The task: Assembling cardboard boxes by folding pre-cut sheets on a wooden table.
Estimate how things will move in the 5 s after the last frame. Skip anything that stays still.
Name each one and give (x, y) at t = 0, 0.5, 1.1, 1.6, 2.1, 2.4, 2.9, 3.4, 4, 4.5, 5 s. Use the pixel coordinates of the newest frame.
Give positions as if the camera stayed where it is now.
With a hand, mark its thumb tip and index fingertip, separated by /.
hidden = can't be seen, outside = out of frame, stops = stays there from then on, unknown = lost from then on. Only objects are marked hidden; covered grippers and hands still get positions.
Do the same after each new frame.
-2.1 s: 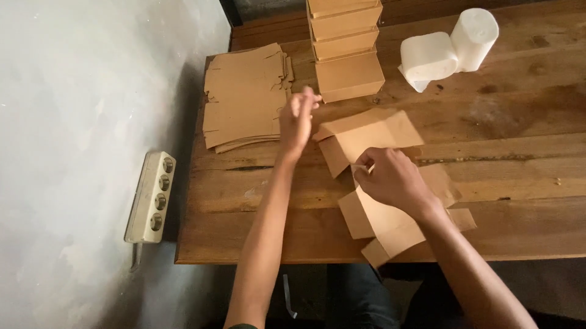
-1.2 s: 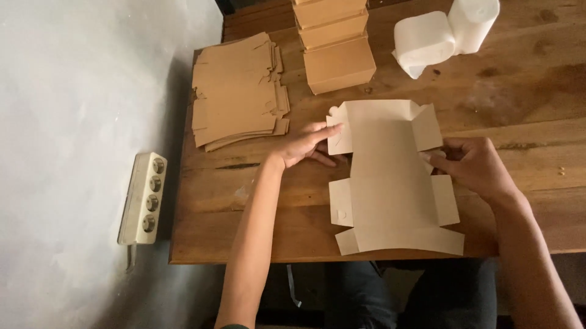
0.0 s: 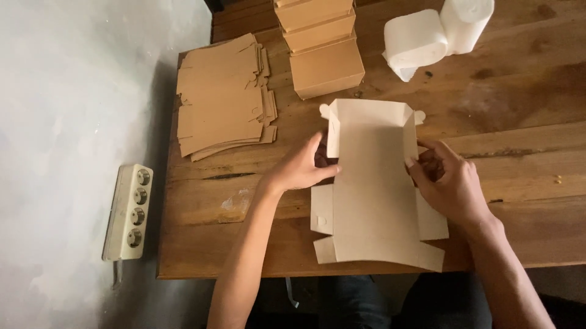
left hand: (340, 168)/(331, 151) (331, 170)/(320, 115) (336, 172)/(328, 114) (335, 167)/(335, 109) (396, 183)/(389, 153) (379, 159)/(376, 153) (339, 178)/(329, 115) (413, 198)/(390, 141) stops
right hand: (412, 164)/(416, 151) (421, 162)/(422, 150) (416, 165)/(416, 144) (406, 172)/(406, 147) (411, 139)/(404, 133) (399, 138)/(390, 106) (402, 161)/(388, 105) (394, 149)/(390, 106) (395, 128)/(392, 106) (398, 153)/(390, 107) (399, 165)/(389, 105)

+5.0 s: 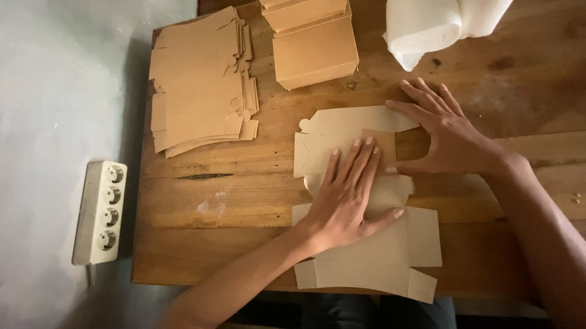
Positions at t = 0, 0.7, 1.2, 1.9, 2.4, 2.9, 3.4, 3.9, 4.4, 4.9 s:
left hand: (402, 213)/(377, 149) (401, 214)/(378, 151) (402, 214)/(379, 150) (402, 214)/(378, 150) (402, 213)/(378, 151) (403, 215)/(379, 150) (402, 214)/(379, 151) (398, 201)/(389, 147) (304, 138)/(294, 137) (312, 157)/(294, 130)
right hand: (391, 173)/(384, 102) (392, 138)/(390, 103) (391, 164)/(385, 104) (391, 163)/(385, 104) (389, 136)/(390, 103) (392, 165)/(387, 103) (391, 172)/(385, 103) (391, 146)/(387, 105) (393, 140)/(390, 104) (385, 143)/(373, 116)

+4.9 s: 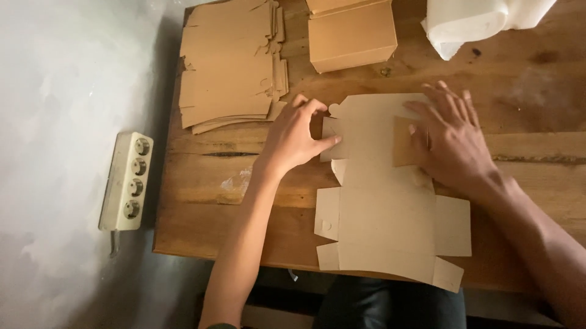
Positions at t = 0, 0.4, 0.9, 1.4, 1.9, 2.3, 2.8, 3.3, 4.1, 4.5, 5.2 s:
left hand: (340, 141)/(323, 113) (341, 158)/(320, 126) (341, 168)/(310, 129) (353, 138)/(359, 119) (353, 146)/(352, 98) (350, 165)/(353, 100) (350, 135)/(353, 100) (352, 162)/(354, 101) (350, 143)/(352, 101) (350, 140)/(351, 100) (351, 156)/(353, 102)
right hand: (416, 131)/(407, 104) (409, 154)/(375, 128) (397, 132)/(366, 120) (408, 135)/(373, 108) (398, 132)/(372, 128) stops

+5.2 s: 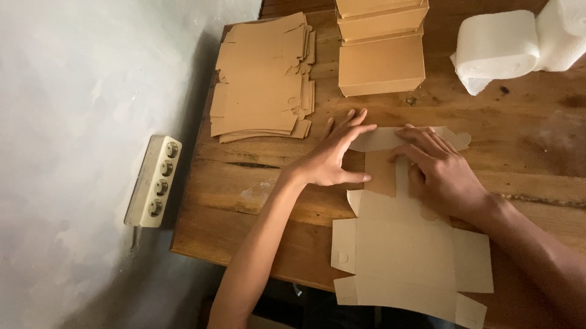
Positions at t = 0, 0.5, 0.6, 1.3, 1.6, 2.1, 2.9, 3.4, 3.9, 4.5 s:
left hand: (370, 179)/(376, 128) (368, 155)/(373, 125) (369, 155)/(372, 123) (370, 184)/(375, 127) (370, 185)/(376, 126) (371, 164)/(375, 126) (371, 179)/(375, 127) (370, 185)/(375, 127) (369, 174)/(375, 127) (371, 166)/(377, 128)
right hand: (419, 160)/(395, 156) (419, 161)/(395, 156) (418, 160)/(395, 156) (419, 162)/(396, 158) (419, 161)/(395, 155) (421, 163)/(397, 154) (421, 163)/(395, 156) (421, 163)/(396, 157) (420, 163)/(395, 157) (383, 182)/(388, 156)

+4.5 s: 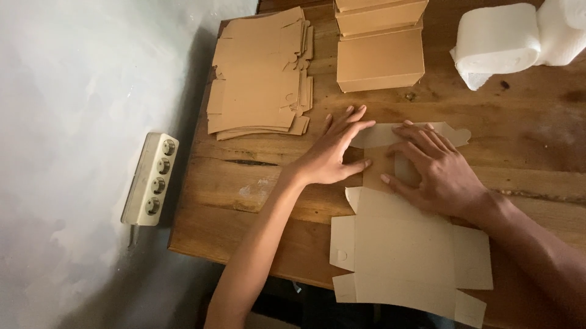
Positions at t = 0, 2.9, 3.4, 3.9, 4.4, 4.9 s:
pre-cut cardboard box sheet: (403, 212) (378, 187) (380, 189) (386, 195) stops
left hand: (370, 163)/(376, 124) (367, 137)/(359, 110) (385, 165)/(389, 133) (396, 176)/(396, 129) (396, 174)/(392, 130) (400, 176)/(408, 133)

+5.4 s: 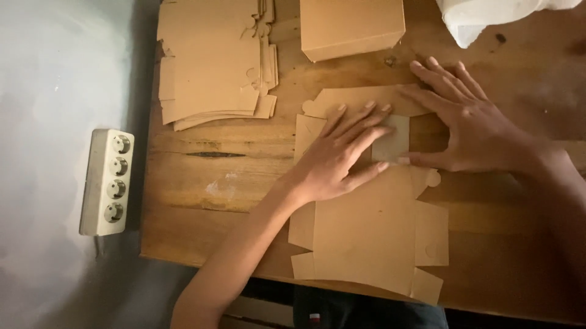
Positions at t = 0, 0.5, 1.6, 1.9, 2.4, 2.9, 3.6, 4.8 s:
left hand: (388, 167)/(393, 131) (387, 164)/(386, 110) stops
right hand: (404, 161)/(395, 83) (405, 138)/(403, 76) (403, 159)/(403, 75) (402, 153)/(403, 75) (406, 123)/(407, 75) (406, 133)/(405, 75) (403, 166)/(403, 75) (401, 140)/(404, 76)

